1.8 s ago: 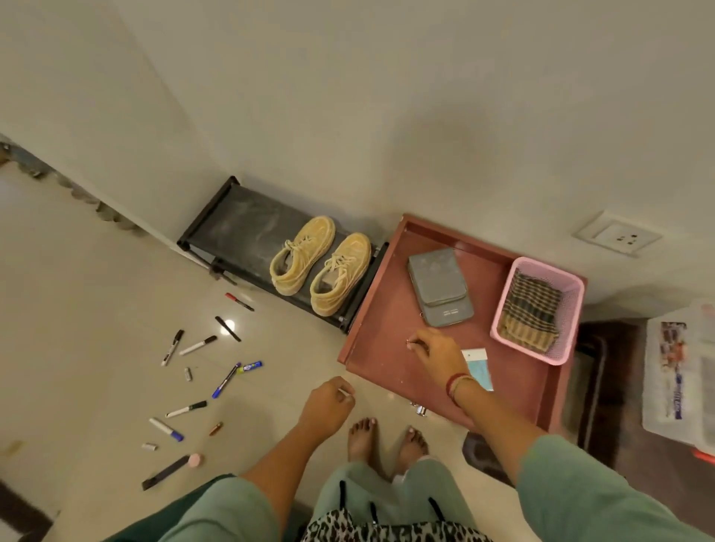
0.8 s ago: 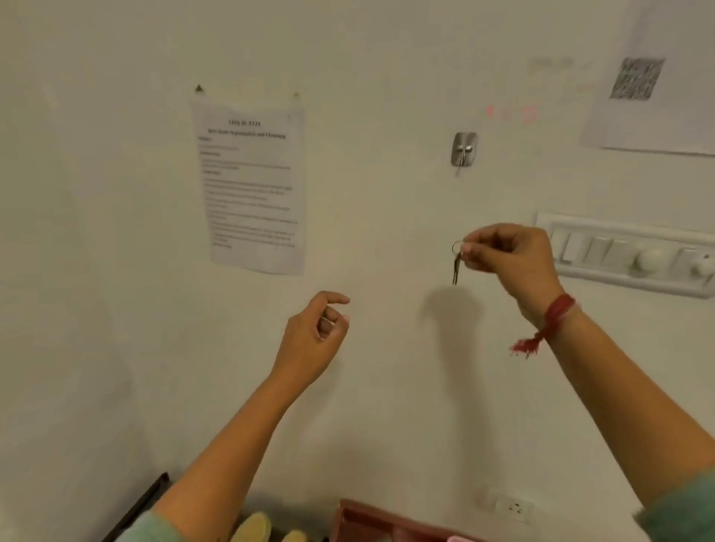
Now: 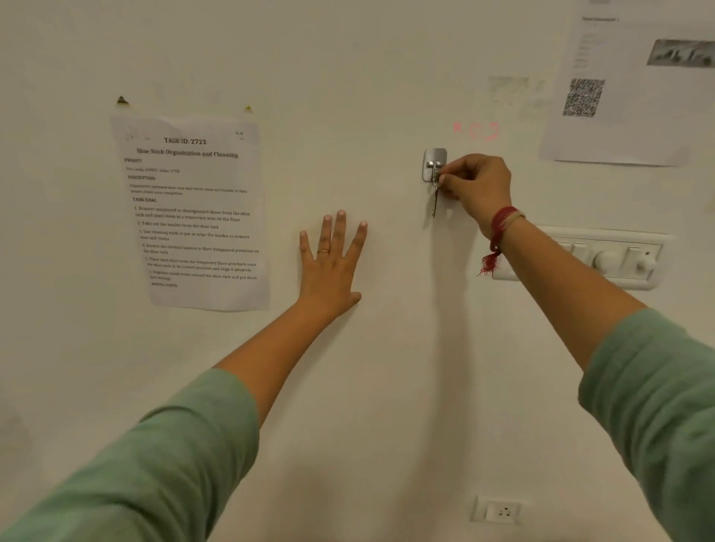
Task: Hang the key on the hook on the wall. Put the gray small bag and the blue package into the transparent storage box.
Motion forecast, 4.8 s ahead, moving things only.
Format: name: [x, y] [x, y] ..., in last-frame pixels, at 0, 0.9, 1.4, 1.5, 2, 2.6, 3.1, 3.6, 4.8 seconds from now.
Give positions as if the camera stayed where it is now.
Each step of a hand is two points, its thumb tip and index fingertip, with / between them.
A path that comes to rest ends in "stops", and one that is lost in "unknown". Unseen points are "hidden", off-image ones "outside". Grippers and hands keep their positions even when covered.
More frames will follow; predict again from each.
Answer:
left hand: [362, 295]/[360, 221] [392, 440]/[378, 398] outside outside outside outside outside outside outside
right hand: [442, 181]/[440, 175] [536, 487]/[543, 487] outside outside outside outside outside outside outside

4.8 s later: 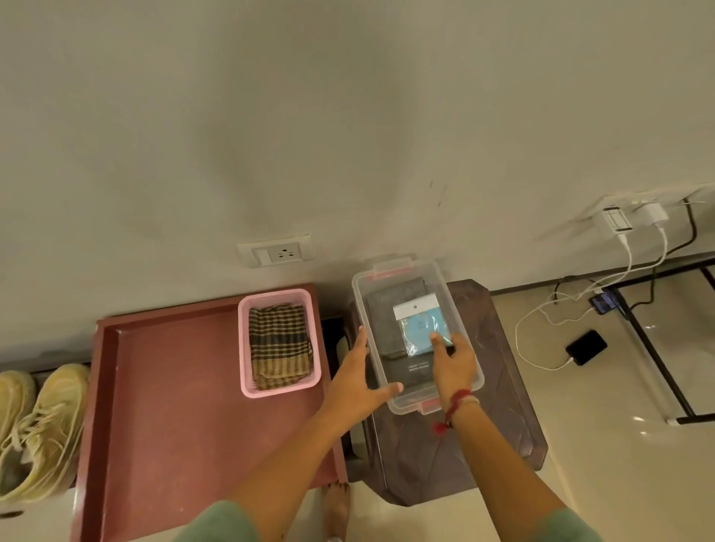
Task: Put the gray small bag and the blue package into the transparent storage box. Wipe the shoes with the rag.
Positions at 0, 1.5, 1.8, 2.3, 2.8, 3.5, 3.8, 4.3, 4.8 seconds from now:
blue package with white top: [423, 325] [396, 309] [396, 309] [396, 309] [396, 309] hidden hidden hidden hidden
checkered rag: [279, 345] [279, 345] [279, 345] [282, 341] [217, 343] [156, 447] [139, 520] [261, 505] [232, 495]
yellow sneaker: [45, 436] [45, 436] [45, 436] [45, 436] [45, 436] [50, 440] [14, 486] outside [139, 537]
left hand: [402, 384]/[364, 321] [310, 377]/[287, 337] [204, 411]/[185, 384] [169, 414]/[156, 393] [37, 475]/[28, 455] [49, 505]/[5, 479] outside outside outside
right hand: [434, 332]/[432, 343] [373, 377]/[381, 353] [263, 383]/[259, 374] [257, 345]/[256, 316] [236, 337]/[211, 330] [178, 442]/[151, 436] [184, 505]/[151, 495] [240, 497]/[219, 474] [246, 475]/[251, 448]

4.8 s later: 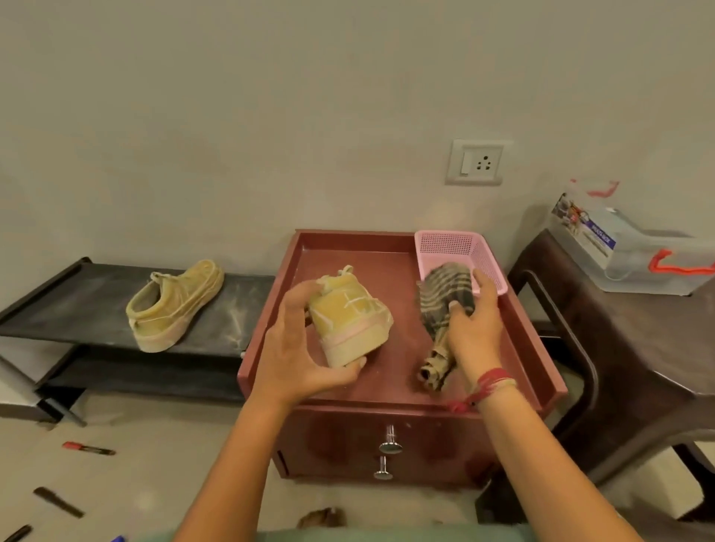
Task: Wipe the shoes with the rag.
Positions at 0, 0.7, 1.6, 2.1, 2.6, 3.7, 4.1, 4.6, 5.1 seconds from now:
checkered rag: [444, 315] [368, 324] [331, 311] [391, 326] [316, 320] [313, 331] [326, 321] [330, 322] [354, 330]
yellow sneaker: [347, 317] [335, 320] [318, 333] [307, 336] stops
left hand: [362, 359]/[325, 281] [343, 359]/[311, 276] [326, 371]/[297, 286] [285, 399]/[276, 298] [291, 395]/[271, 312] [284, 392]/[270, 314] [283, 394]/[277, 317] [282, 393]/[273, 318] [293, 391]/[278, 315]
right hand: [458, 301]/[472, 264] [384, 329]/[348, 297] [353, 322]/[313, 295] [396, 300]/[373, 271] [316, 354]/[282, 330] [310, 349]/[281, 321] [325, 330]/[298, 304] [327, 345]/[298, 315] [349, 360]/[310, 334]

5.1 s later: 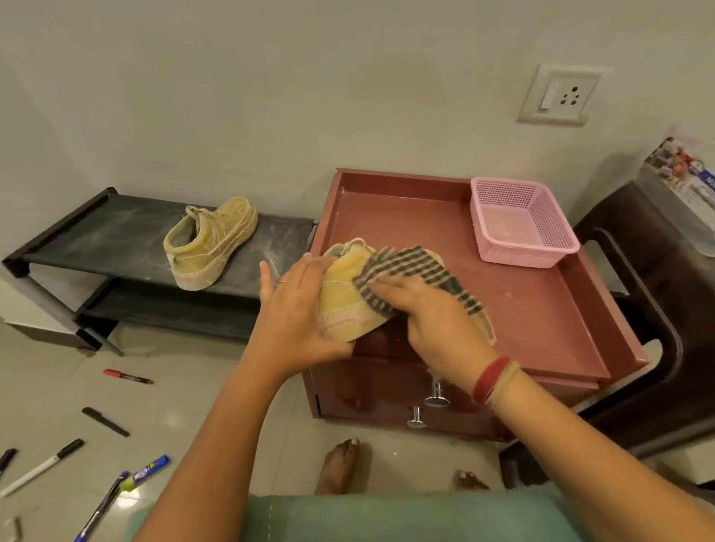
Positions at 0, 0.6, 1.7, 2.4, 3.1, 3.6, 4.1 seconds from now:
checkered rag: [419, 280] [427, 274] [385, 278] [391, 278] [433, 292] [453, 294] [446, 288]
yellow sneaker: [363, 288] [365, 284] [370, 294] [367, 295] [371, 294] [379, 293] [379, 295]
left hand: [356, 341]/[338, 258] [359, 338]/[338, 257] [351, 344]/[342, 266] [347, 346]/[340, 266] [343, 347]/[343, 266] [342, 350]/[350, 269] [339, 346]/[360, 274]
right hand: [417, 312]/[372, 281] [434, 309]/[392, 289] [413, 301]/[368, 260] [414, 320]/[363, 285] [450, 301]/[410, 262] [468, 293]/[438, 260] [453, 295]/[429, 261]

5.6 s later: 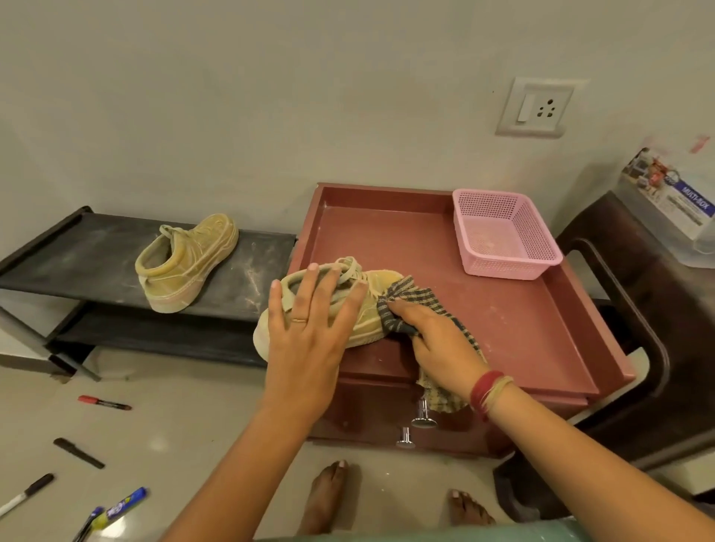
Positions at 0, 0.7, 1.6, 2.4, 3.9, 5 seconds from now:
checkered rag: [425, 324] [409, 319] [393, 306] [402, 323] [417, 336] [403, 335]
yellow sneaker: [335, 308] [324, 303] [312, 296] [325, 308] stops
left hand: [318, 334]/[350, 283] [319, 334]/[315, 268] [300, 344]/[306, 265] [305, 350]/[321, 280] [308, 352]/[323, 278] [305, 355]/[324, 284]
right hand: [417, 332]/[388, 297] [397, 325]/[373, 299] [403, 330]/[365, 297] [404, 327]/[371, 295] [423, 335]/[385, 304] [390, 313]/[371, 286]

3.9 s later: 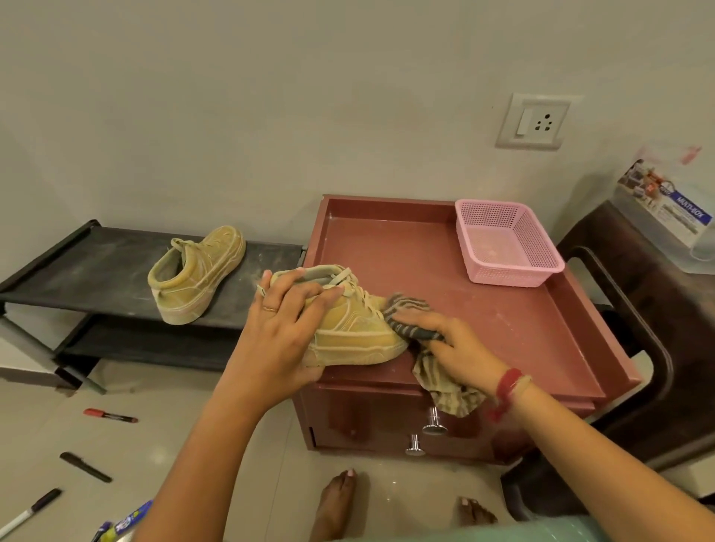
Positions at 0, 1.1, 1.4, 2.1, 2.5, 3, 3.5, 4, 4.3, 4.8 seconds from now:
checkered rag: [427, 344] [413, 344] [413, 333] [408, 333] [427, 323] [420, 276] [424, 320] [352, 301] [366, 298] [414, 327]
yellow sneaker: [338, 318] [340, 321] [335, 321] [329, 328] [341, 316] [383, 267] [365, 288] [336, 297] [347, 294] [359, 298]
left hand: [322, 362]/[337, 289] [319, 365]/[338, 295] [321, 365]/[339, 296] [310, 298]/[243, 260] [338, 315]/[276, 269] [433, 311]/[367, 212] [389, 325]/[328, 241] [367, 331]/[308, 258] [383, 329]/[325, 254] [386, 329]/[322, 259]
right hand: [433, 343]/[395, 313] [399, 322]/[380, 296] [398, 328]/[377, 297] [387, 330]/[372, 295] [424, 294]/[417, 265] [426, 315]/[383, 269] [407, 290]/[390, 265] [352, 335]/[324, 298] [365, 332]/[341, 295] [400, 296]/[385, 271]

